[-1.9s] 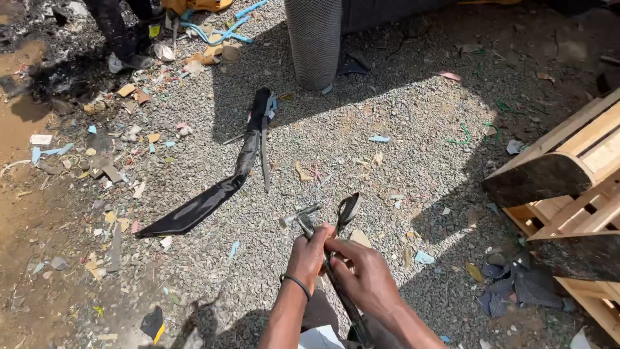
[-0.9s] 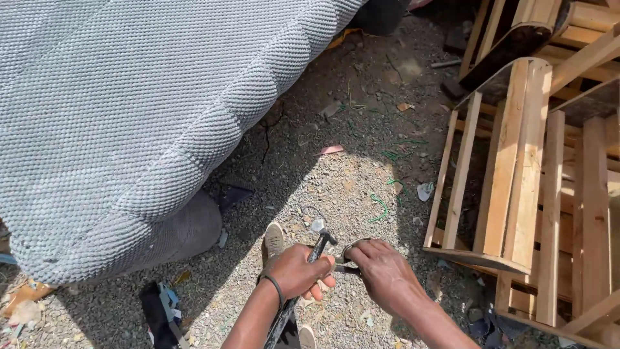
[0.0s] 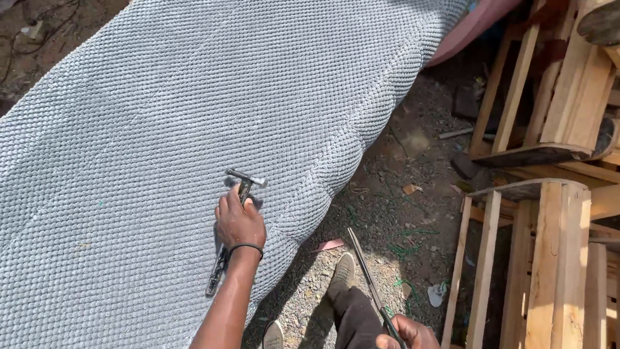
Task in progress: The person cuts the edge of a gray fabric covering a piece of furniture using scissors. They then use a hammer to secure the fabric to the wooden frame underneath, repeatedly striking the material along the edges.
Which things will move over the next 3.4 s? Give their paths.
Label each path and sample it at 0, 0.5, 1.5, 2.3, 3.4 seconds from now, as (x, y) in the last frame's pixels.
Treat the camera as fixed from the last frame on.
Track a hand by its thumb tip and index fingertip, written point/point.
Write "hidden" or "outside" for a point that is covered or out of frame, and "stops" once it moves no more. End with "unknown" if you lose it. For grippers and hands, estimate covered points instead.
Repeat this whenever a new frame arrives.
metal hammer: (231, 228) (248, 206) (351, 101) (372, 52) outside
black-handled scissors: (376, 299) (397, 153) (448, 100) outside outside
left hand: (247, 204)/(238, 187) (262, 186)/(249, 172) (360, 94)/(350, 81) (374, 46)/(367, 33) outside
right hand: (379, 325)/(398, 338) (401, 174)/(415, 187) (454, 115)/(475, 121) (498, 5)/(518, 7) outside

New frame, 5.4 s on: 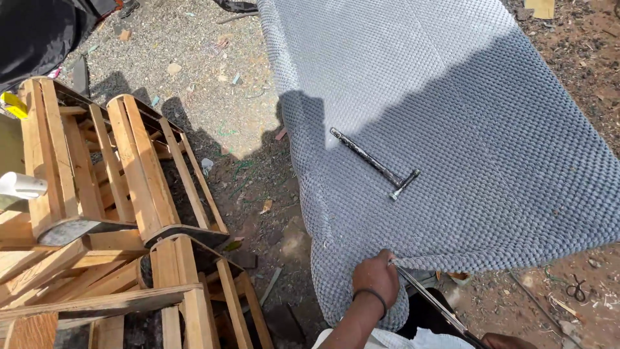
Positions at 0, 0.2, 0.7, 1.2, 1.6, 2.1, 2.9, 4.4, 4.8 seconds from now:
black-handled scissors: (448, 315) (466, 307) (507, 320) (452, 328) (439, 341) (441, 342) (488, 222) (459, 282) (459, 282)
gray textured fabric cover: (436, 145) (433, 143) (450, 160) (446, 176) (441, 184) stops
left hand: (392, 263)/(391, 255) (385, 254)/(381, 249) (403, 291)/(406, 280) (408, 298)/(411, 294) (404, 302)/(405, 301) (389, 288)/(388, 286) (404, 292)/(400, 306) (380, 279)/(379, 273) (381, 280)/(380, 274)
right hand: (469, 343)/outside (469, 329)/(492, 342) (482, 333)/outside (460, 321)/(464, 341) (446, 324)/(465, 337) (449, 321)/(457, 329) (502, 237)/(517, 222) (392, 272)/(387, 266) (391, 268)/(390, 271)

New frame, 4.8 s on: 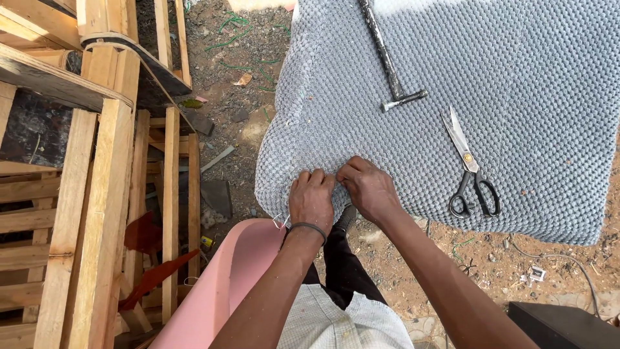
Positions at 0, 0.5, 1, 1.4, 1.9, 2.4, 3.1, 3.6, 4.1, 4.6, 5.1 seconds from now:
metal hammer: (384, 52) (384, 52) (398, 143) (467, 224) (434, 228) (412, 231) (366, 210) (404, 186) (403, 169) (405, 181) (405, 181)
gray textured fabric cover: (446, 116) (450, 99) (446, 96) (448, 103) (453, 86) (453, 77) (451, 93) (451, 91) (439, 99) (427, 103) (429, 102)
left hand: (328, 188)/(331, 182) (324, 196)/(329, 193) (325, 196)/(327, 195) (311, 208)/(327, 197) (313, 202)/(327, 190) (334, 217)/(330, 197) (336, 217)/(332, 200) (314, 223)/(312, 221) (306, 222)/(294, 214) (249, 206)/(254, 207) (292, 201)/(303, 186)
right hand: (345, 180)/(342, 182) (389, 89)/(406, 73) (439, 121)/(422, 122) (462, 209)/(463, 172) unknown

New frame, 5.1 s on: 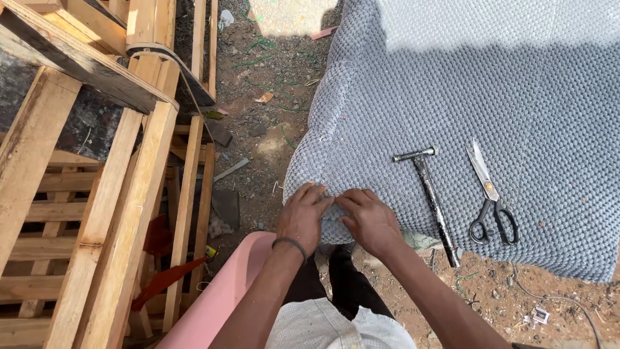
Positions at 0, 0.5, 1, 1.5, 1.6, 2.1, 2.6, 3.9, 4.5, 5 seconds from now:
left hand: (319, 213)/(331, 200) (328, 201)/(328, 203) (324, 204)/(326, 204) (327, 203)/(329, 205) (329, 202)/(329, 204) (319, 217)/(324, 206) (320, 201)/(324, 201) (325, 212)/(328, 211) (322, 200)/(324, 205) (326, 211)/(326, 208)
right hand: (341, 219)/(338, 205) (349, 207)/(347, 209) (335, 213)/(335, 205) (341, 214)/(339, 207) (346, 216)/(344, 205) (342, 215)/(340, 216) (334, 206)/(338, 211) (337, 220)/(335, 219) (330, 211)/(335, 215) (335, 219)/(331, 219)

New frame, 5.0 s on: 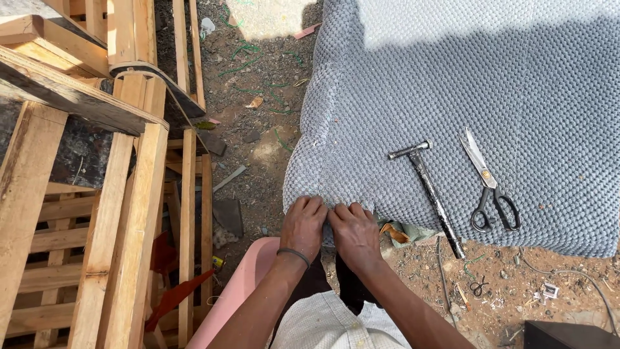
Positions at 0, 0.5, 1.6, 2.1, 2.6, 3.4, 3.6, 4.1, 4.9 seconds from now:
metal hammer: (433, 195) (433, 195) (435, 198) (428, 224) (423, 246) (378, 230) (390, 227) (445, 211) (470, 182)
black-handled scissors: (488, 179) (488, 179) (488, 179) (488, 179) (488, 179) (488, 179) (488, 179) (488, 179) (476, 162)
gray textured fabric cover: (460, 126) (459, 127) (462, 128) (456, 95) (459, 92) (459, 100) (462, 100) (473, 104) (462, 116)
left hand: (326, 215)/(326, 212) (331, 217)/(325, 219) (346, 208)/(331, 219) (342, 212)/(330, 212) (341, 216)/(323, 210) (342, 216)/(326, 214) (341, 216)/(326, 213) (333, 228)/(327, 220) (430, 214)/(403, 215)
right hand: (336, 222)/(333, 222) (332, 240)/(332, 224) (429, 223)/(442, 202) unknown

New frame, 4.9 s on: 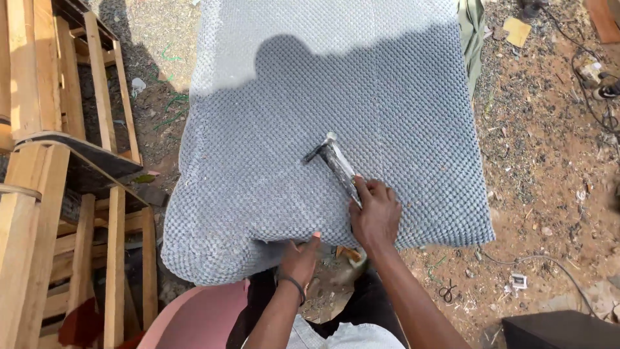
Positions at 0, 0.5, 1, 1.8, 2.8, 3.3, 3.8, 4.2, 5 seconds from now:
metal hammer: (351, 192) (416, 141) (434, 106) (414, 74) (423, 97) stops
black-handled scissors: (347, 173) (415, 140) (432, 105) (412, 68) (426, 65) stops
gray textured fabric cover: (329, 131) (347, 125) (343, 110) (379, 123) (395, 168) (402, 158) (385, 149) (396, 153) (419, 153)
left hand: (315, 232)/(302, 236) (384, 221)/(357, 243) (417, 210)/(399, 232) (476, 206)/(464, 222) (484, 195)/(470, 201) (480, 176)/(472, 201) (469, 211)/(457, 207) (492, 196)/(483, 204) (490, 200)/(477, 211)
right hand: (353, 202)/(357, 179) (434, 160)/(427, 137) (450, 122)/(442, 100) (442, 86)/(434, 82) (464, 174)/(470, 204) (487, 202)/(462, 194) (472, 198)/(449, 196) (469, 186)/(453, 189) (509, 198)/(489, 208)

